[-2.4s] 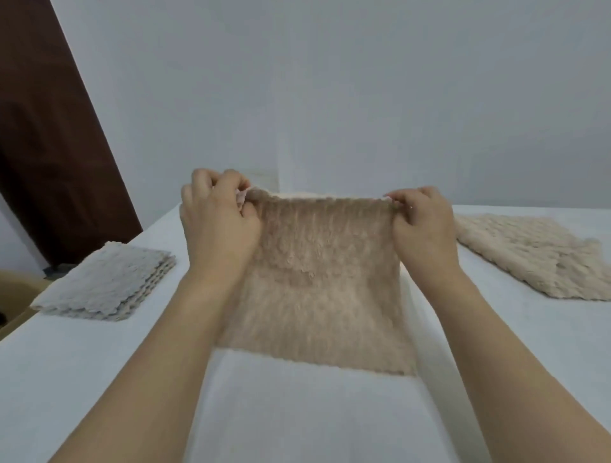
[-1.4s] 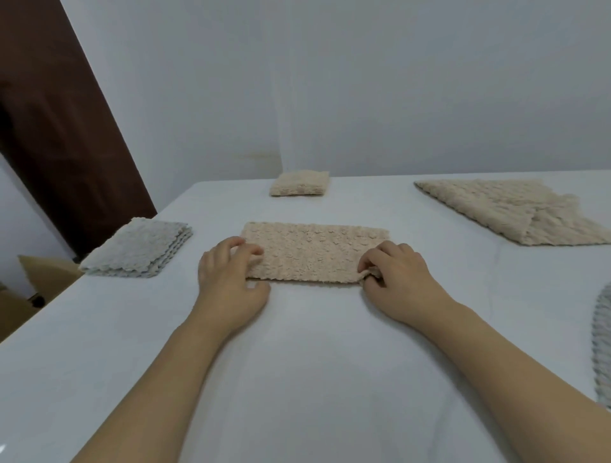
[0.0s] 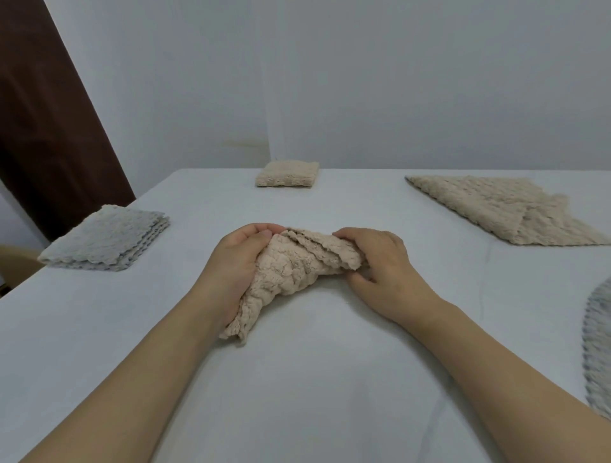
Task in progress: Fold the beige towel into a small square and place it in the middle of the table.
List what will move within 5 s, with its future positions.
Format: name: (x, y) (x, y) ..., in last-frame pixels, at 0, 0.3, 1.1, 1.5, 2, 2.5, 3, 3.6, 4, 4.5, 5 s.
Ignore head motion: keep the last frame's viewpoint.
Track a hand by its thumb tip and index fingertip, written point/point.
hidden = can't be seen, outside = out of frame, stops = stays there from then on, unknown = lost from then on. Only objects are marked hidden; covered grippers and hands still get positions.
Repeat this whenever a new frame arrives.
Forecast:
beige textured towel: (294, 265) (310, 269) (318, 263) (330, 263) (350, 254) (353, 255) (374, 266) (349, 236) (326, 255) (332, 246) (320, 273)
left hand: (271, 234)/(287, 233) (295, 250)/(285, 254) (293, 251)/(291, 257) (301, 250)/(301, 261) (320, 276)/(310, 279) (278, 225)/(275, 243) (361, 331)/(351, 300) (259, 218)/(262, 215) (240, 217)/(246, 224) (250, 216)/(253, 208) (234, 247)/(253, 247)
right hand: (350, 272)/(334, 235) (355, 236)/(352, 236) (370, 239)/(363, 217) (381, 222)/(388, 193) (423, 212)/(421, 207) (469, 205)/(469, 195) (454, 208)/(455, 199) (462, 205)/(460, 198) (421, 212)/(416, 218) (449, 202)/(443, 206) (403, 229)/(403, 218)

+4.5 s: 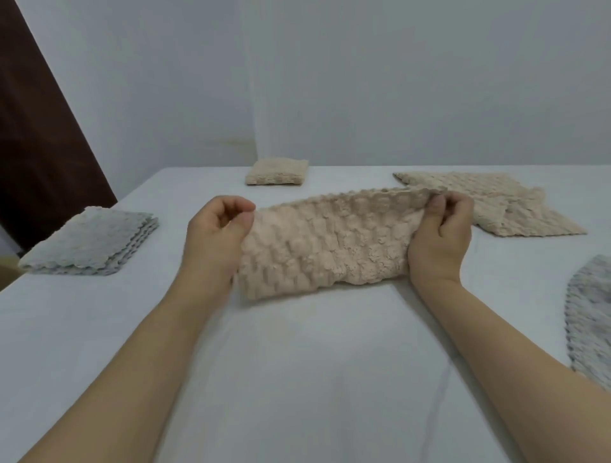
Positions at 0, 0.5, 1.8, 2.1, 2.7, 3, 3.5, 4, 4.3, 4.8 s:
beige textured towel: (329, 242) (317, 270) (308, 280) (303, 275) (325, 272) (333, 264) (317, 275) (318, 280) (323, 280) (332, 286)
left hand: (247, 214)/(250, 206) (229, 246)/(249, 245) (260, 252)/(259, 246) (255, 238)/(248, 248) (294, 238)/(291, 228) (338, 270)/(321, 238) (276, 249)/(267, 258) (253, 266)/(281, 227) (250, 282)/(290, 253) (286, 253)/(276, 262)
right hand: (441, 196)/(435, 201) (396, 223)/(395, 214) (337, 238)/(340, 225) (336, 238)/(338, 225) (357, 230)/(354, 218) (359, 230)/(356, 216) (358, 229)/(393, 223) (358, 218)/(371, 216) (377, 230)/(392, 245) (350, 233)/(366, 240)

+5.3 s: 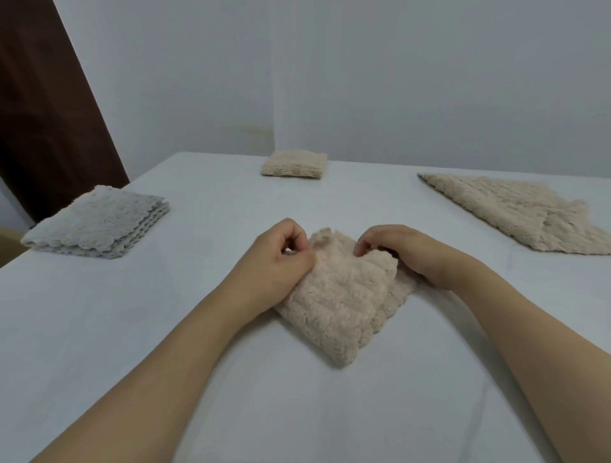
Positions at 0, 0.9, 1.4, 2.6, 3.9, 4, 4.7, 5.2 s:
beige textured towel: (344, 293) (350, 286) (352, 283) (351, 279) (346, 243) (346, 244) (343, 250) (343, 252)
left hand: (311, 251)/(302, 254) (304, 243)/(308, 247) (312, 251)/(309, 254) (303, 244)/(294, 252) (356, 288)/(341, 263) (346, 291)/(341, 267) (343, 282)/(331, 257) (353, 270)/(333, 270)
right hand: (363, 233)/(356, 256) (365, 247)/(352, 253) (369, 265)/(362, 268) (352, 244)/(380, 259) (363, 222)/(383, 242) stops

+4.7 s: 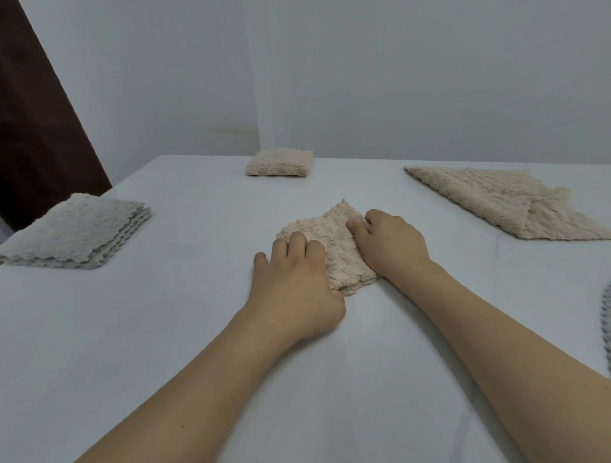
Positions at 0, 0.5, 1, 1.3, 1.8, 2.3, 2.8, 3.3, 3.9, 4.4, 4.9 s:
beige textured towel: (330, 248) (330, 250) (334, 252) (333, 261) (335, 260) (331, 263) (324, 262) (306, 243) (308, 257) (301, 340) outside
left hand: (331, 281)/(319, 256) (340, 268)/(321, 269) (321, 246)/(309, 236) (320, 245)/(297, 205) (310, 240)/(299, 256) (311, 233)/(297, 239) (308, 224)/(295, 255) (274, 217)/(271, 223) (273, 225)/(262, 242) (250, 291)/(247, 317) (173, 407)/(167, 435)
right hand: (354, 216)/(374, 238) (353, 215)/(373, 238) (348, 218)/(364, 234) (338, 220)/(347, 232) (342, 215)/(347, 228) (338, 219)/(351, 233) (331, 214)/(338, 216) (327, 199)/(324, 210) (331, 212)/(330, 216) (325, 276)/(326, 282) (280, 390)/(293, 368)

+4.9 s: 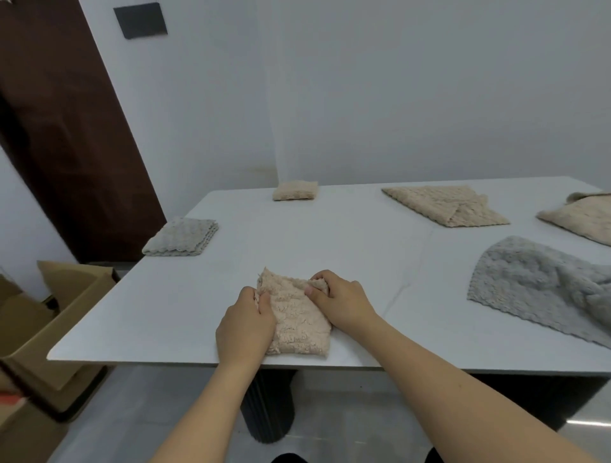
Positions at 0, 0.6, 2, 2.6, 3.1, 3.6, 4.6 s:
beige textured towel: (446, 205) (446, 205) (430, 208) (421, 208) (384, 227) (379, 246) (367, 244)
left hand: (262, 291)/(259, 305) (307, 248)/(294, 235) (416, 203)/(413, 212) (392, 196)/(395, 205) (350, 224)/(346, 230) (338, 240)/(333, 248) (329, 222)/(330, 221)
right hand: (306, 283)/(311, 284) (354, 261)/(352, 253) (449, 225)/(443, 216) (443, 211)/(443, 221) (416, 222)/(425, 233) (428, 235)/(427, 242) (404, 214)/(403, 214)

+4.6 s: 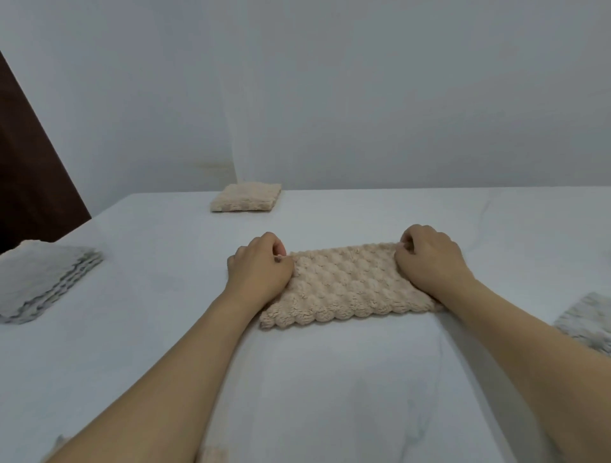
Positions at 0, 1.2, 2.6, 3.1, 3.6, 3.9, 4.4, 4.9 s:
beige textured towel: (346, 284) (343, 286) (346, 274) (346, 275) (340, 276) (344, 277) (343, 268) (350, 282)
left hand: (281, 257)/(283, 256) (311, 257)/(301, 254) (291, 266)/(313, 268) (302, 301)/(328, 277) (293, 275)/(309, 269) (311, 332)/(322, 304) (306, 274)/(307, 285) (341, 325)/(326, 296)
right hand: (405, 245)/(403, 243) (360, 261)/(364, 245) (341, 291)/(361, 281) (333, 337)/(355, 292) (352, 339)/(360, 294) (370, 329)/(374, 309) (369, 301)/(370, 294) (388, 282)/(379, 274)

